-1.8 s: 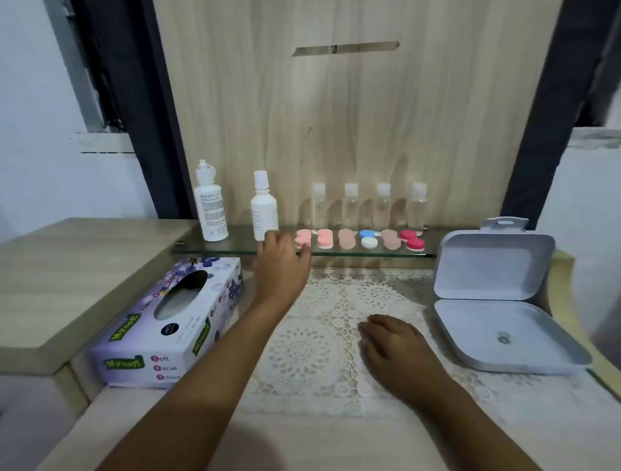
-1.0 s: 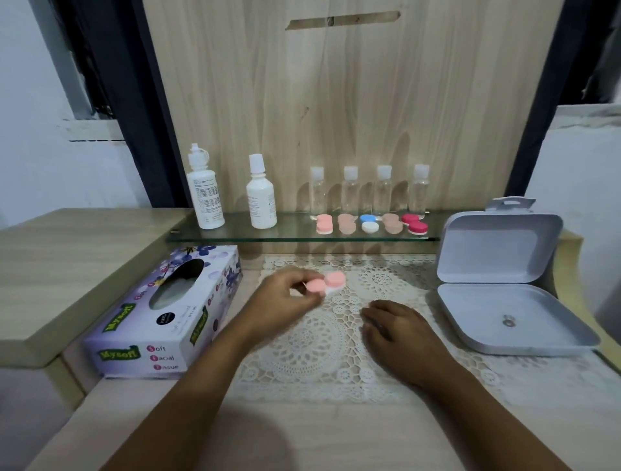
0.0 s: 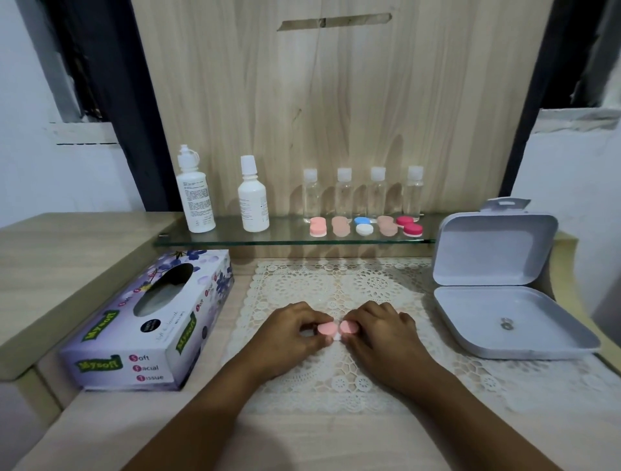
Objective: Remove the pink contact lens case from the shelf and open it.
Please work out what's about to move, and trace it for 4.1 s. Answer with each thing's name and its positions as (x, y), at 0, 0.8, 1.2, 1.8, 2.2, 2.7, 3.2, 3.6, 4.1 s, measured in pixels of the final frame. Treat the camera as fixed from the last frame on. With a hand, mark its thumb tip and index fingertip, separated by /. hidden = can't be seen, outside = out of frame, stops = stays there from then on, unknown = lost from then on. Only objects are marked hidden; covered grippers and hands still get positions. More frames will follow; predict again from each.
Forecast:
pink lens case cap: (328, 328) (328, 327) (328, 325) (324, 312) stops
left hand: (334, 336)/(338, 317) (341, 335)/(334, 308) (335, 329)/(337, 312) (324, 314)/(328, 302) (326, 322)/(327, 313) (333, 334)/(332, 323) stops
right hand: (340, 326)/(338, 314) (341, 327)/(338, 313) (341, 327)/(338, 314) (343, 328)/(338, 314) (341, 329)/(339, 312) (337, 328)/(344, 316) (342, 328)/(341, 321) (334, 333)/(349, 322) (339, 332)/(341, 301)

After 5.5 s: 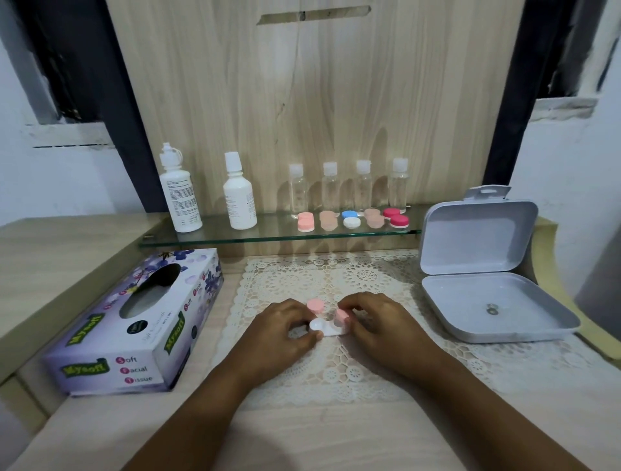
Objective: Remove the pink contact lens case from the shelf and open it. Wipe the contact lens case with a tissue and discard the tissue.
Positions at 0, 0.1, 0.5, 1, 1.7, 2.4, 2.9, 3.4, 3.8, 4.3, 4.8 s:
white contact lens case base: (329, 327) (329, 326) (330, 326) (330, 327) (344, 308) (475, 278) (428, 276) (379, 275) (342, 326) (337, 328) (338, 329)
pink lens case cap: (342, 317) (347, 306) stops
left hand: (323, 327)/(324, 316) (323, 329)/(324, 317) (323, 329)/(324, 317) (323, 328)/(326, 315) (312, 323)/(301, 292) (312, 323)/(301, 294) (311, 322)/(300, 293) (312, 322)/(301, 293) (299, 317)/(301, 292) (233, 243)/(238, 240) (161, 293)/(167, 294)
right hand: (342, 315)/(335, 306) (344, 304)/(342, 300) (340, 302)/(344, 297) (336, 315)/(339, 302) (351, 306)/(351, 295) (479, 286)/(480, 269) (497, 304)/(461, 291) (381, 280)/(389, 266) (350, 317)/(353, 311) (344, 328)/(348, 316) (343, 332)/(346, 320)

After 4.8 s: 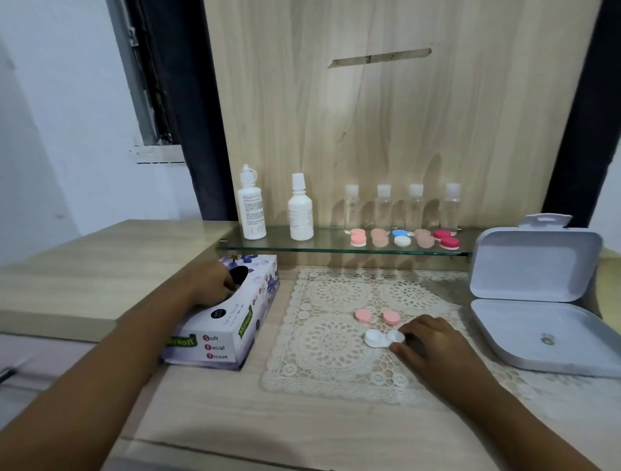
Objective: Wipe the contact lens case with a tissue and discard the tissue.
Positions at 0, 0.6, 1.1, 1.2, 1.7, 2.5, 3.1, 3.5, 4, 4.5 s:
white tissue: hidden hidden hidden hidden (233, 275) (286, 271) (352, 354) (362, 345) (371, 338) (372, 338)
left hand: (232, 289)/(235, 291) (236, 291)/(244, 289) (232, 286)/(238, 289) (233, 283)/(239, 285) (223, 254)/(228, 259) (303, 224)/(295, 237) (377, 325)/(378, 323) (379, 342)/(379, 339) (376, 337)/(382, 331) (376, 335)/(381, 330)

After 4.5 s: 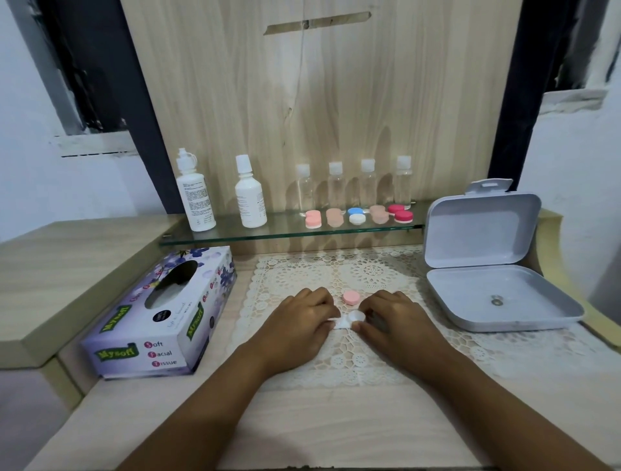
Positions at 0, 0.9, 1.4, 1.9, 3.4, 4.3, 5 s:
white tissue: (333, 320) (328, 321) (327, 321) (327, 321) (379, 315) (358, 315) (357, 314)
right hand: (354, 322)/(357, 316) (355, 321)/(355, 314) (354, 320)/(354, 314) (353, 320)/(354, 312) (370, 303)/(363, 296) (353, 309)/(352, 303) (353, 309)/(350, 304)

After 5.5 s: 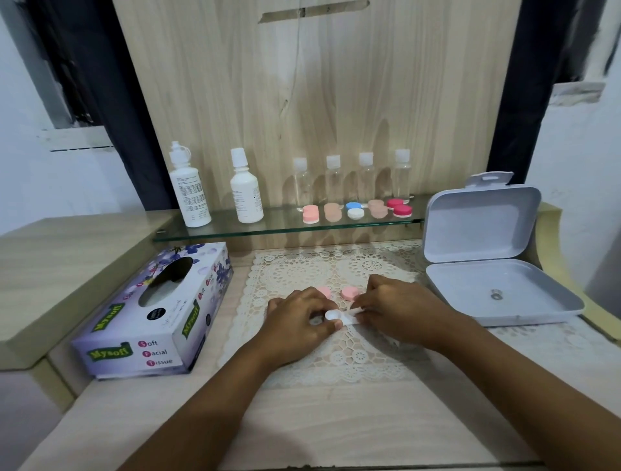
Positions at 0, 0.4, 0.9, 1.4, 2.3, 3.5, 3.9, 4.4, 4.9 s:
white contact lens case base: (343, 317) (342, 316) (342, 316) (343, 317) (341, 299) (331, 298) (329, 302) (325, 305) (332, 298)
white tissue: (355, 312) (357, 309) (356, 309) (360, 306) (370, 318) (342, 289) (341, 300) (341, 302) (352, 286)
left hand: (344, 315)/(344, 307) (343, 315)/(343, 305) (344, 315)/(344, 308) (344, 314)/(343, 309) (344, 316)/(345, 293) (335, 315)/(338, 289) (337, 320)/(345, 301) (336, 322)/(346, 303) (333, 315)/(336, 290)
right hand: (355, 307)/(344, 303) (355, 308)/(353, 309) (353, 304)/(349, 302) (350, 306)/(349, 301) (355, 287)/(353, 284) (353, 305)/(338, 293) (345, 321)/(326, 304) (344, 324)/(324, 310) (360, 318)/(351, 292)

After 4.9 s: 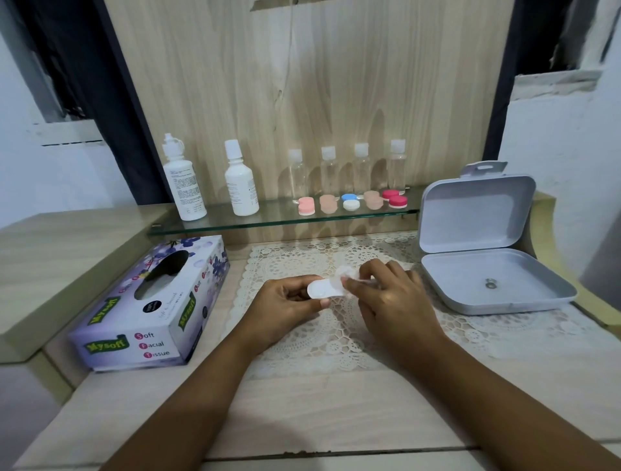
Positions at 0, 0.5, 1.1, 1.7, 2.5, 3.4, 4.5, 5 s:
white contact lens case base: (327, 288) (325, 287) (333, 288) (335, 290) (332, 303) stops
white tissue: (347, 277) (343, 281) (366, 313) (359, 316) (355, 318) (367, 306) (208, 353) outside
left hand: (328, 305)/(331, 281) (327, 302)/(330, 279) (330, 301)/(336, 276) (325, 288)/(333, 273) (323, 303)/(327, 283) (300, 296)/(295, 282) (152, 409)/(168, 367) outside
right hand: (355, 308)/(346, 283) (355, 302)/(335, 287) (357, 278)/(346, 280) (351, 293)/(344, 281) (355, 312)/(355, 301) (372, 289)/(374, 298) (225, 341)/(233, 343) (6, 451)/(20, 450)

